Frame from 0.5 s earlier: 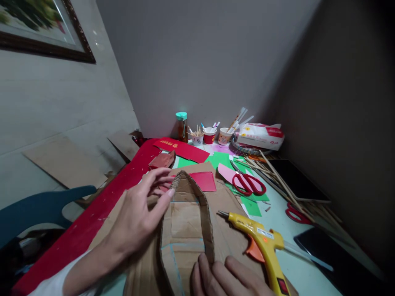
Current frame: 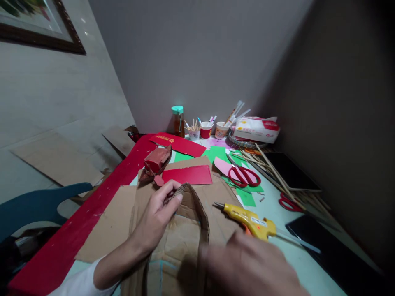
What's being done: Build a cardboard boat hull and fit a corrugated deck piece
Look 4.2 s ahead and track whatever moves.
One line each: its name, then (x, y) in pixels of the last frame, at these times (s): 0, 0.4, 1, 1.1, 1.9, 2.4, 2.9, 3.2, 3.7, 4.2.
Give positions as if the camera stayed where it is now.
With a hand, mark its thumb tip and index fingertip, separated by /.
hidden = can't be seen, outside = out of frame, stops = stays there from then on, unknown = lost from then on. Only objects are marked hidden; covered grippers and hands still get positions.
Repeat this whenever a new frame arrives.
plain cardboard boat hull: (179, 238) (203, 265) (214, 256) (212, 255) (201, 252) (192, 214) (123, 226) (115, 230) (71, 218) (91, 226)
left hand: (185, 193)/(185, 197) (205, 223)/(213, 227) (210, 223)/(204, 193) (212, 224)/(216, 206) (209, 213)/(214, 207) (191, 197)/(190, 183) (138, 200)/(139, 192) (126, 197)/(131, 200) (80, 200)/(87, 196) (108, 202)/(104, 202)
right hand: (214, 263)/(202, 259) (217, 221)/(218, 229) (227, 213)/(229, 217) (227, 210)/(228, 211) (233, 197)/(237, 184) (258, 201)/(244, 194) outside/(219, 289) outside outside outside/(175, 279)

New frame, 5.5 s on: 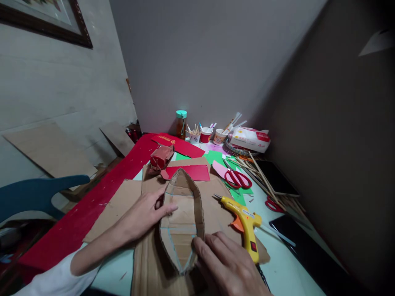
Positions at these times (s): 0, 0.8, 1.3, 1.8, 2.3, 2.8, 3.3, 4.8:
plain cardboard boat hull: (182, 220) (188, 212) (185, 207) (169, 221) (191, 225) (190, 217) (186, 228) (181, 256)
left hand: (178, 202)/(178, 201) (108, 188)/(92, 209) (129, 184)/(139, 183) unknown

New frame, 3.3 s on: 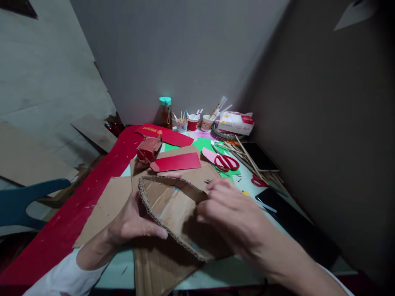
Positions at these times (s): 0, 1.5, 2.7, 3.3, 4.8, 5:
plain cardboard boat hull: (182, 215) (180, 240) (182, 236) (183, 215) (180, 199) (182, 199)
left hand: (167, 234)/(174, 177) (183, 200)/(187, 195) (185, 188)/(185, 177) (185, 193)/(182, 176) (183, 199)/(174, 181) (184, 198)/(176, 179)
right hand: (207, 213)/(202, 233) (187, 202)/(182, 205) (189, 196)/(183, 196) (190, 199)/(195, 179) (183, 202)/(195, 176) (186, 200)/(195, 174)

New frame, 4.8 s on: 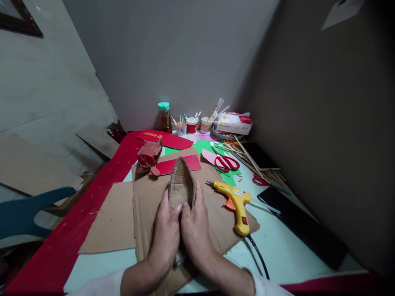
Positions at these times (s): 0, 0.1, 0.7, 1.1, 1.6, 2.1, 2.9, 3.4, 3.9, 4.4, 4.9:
red-brown model boat with cabin: (149, 155) (149, 155) (149, 155) (149, 155) (149, 155) (151, 154) (168, 156) (176, 166) stops
plain cardboard boat hull: (181, 201) (183, 201) (183, 231) (184, 222) (194, 197) (182, 193) (186, 181) (185, 190) (183, 186) (183, 188) (179, 189)
left hand: (183, 201)/(174, 184) (185, 200)/(177, 182) (184, 191)/(180, 177) (181, 197)/(177, 180) (131, 159)/(128, 155) (145, 171)/(145, 169) (143, 169)/(141, 168) (151, 176)/(154, 175) (136, 165)/(137, 162) (126, 166)/(137, 167) (137, 165)/(136, 169)
right hand: (184, 205)/(195, 178) (187, 203)/(196, 176) (187, 193)/(184, 178) (186, 197)/(186, 177) (203, 184)/(199, 180) (191, 205)/(192, 203) (197, 191)/(194, 194) (195, 204)/(192, 206) (213, 173)/(210, 174) (208, 175)/(205, 164) (210, 168)/(207, 166)

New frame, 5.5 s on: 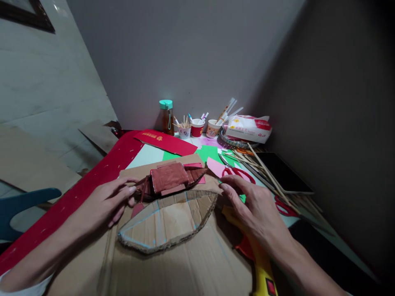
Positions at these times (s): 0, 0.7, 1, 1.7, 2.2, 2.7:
red-brown model boat with cabin: (169, 181) (153, 174) (153, 174) (143, 167) (138, 151) (143, 151)
left hand: (138, 186)/(141, 183) (116, 177)/(114, 181) (112, 179)/(111, 183) (103, 170)/(105, 174) (112, 147)/(116, 148) (120, 149)/(121, 150)
right hand: (226, 184)/(218, 183) (219, 190)/(212, 190) (218, 190)/(210, 190) (229, 186)/(226, 194) (232, 185)/(239, 202) (212, 197)/(213, 197)

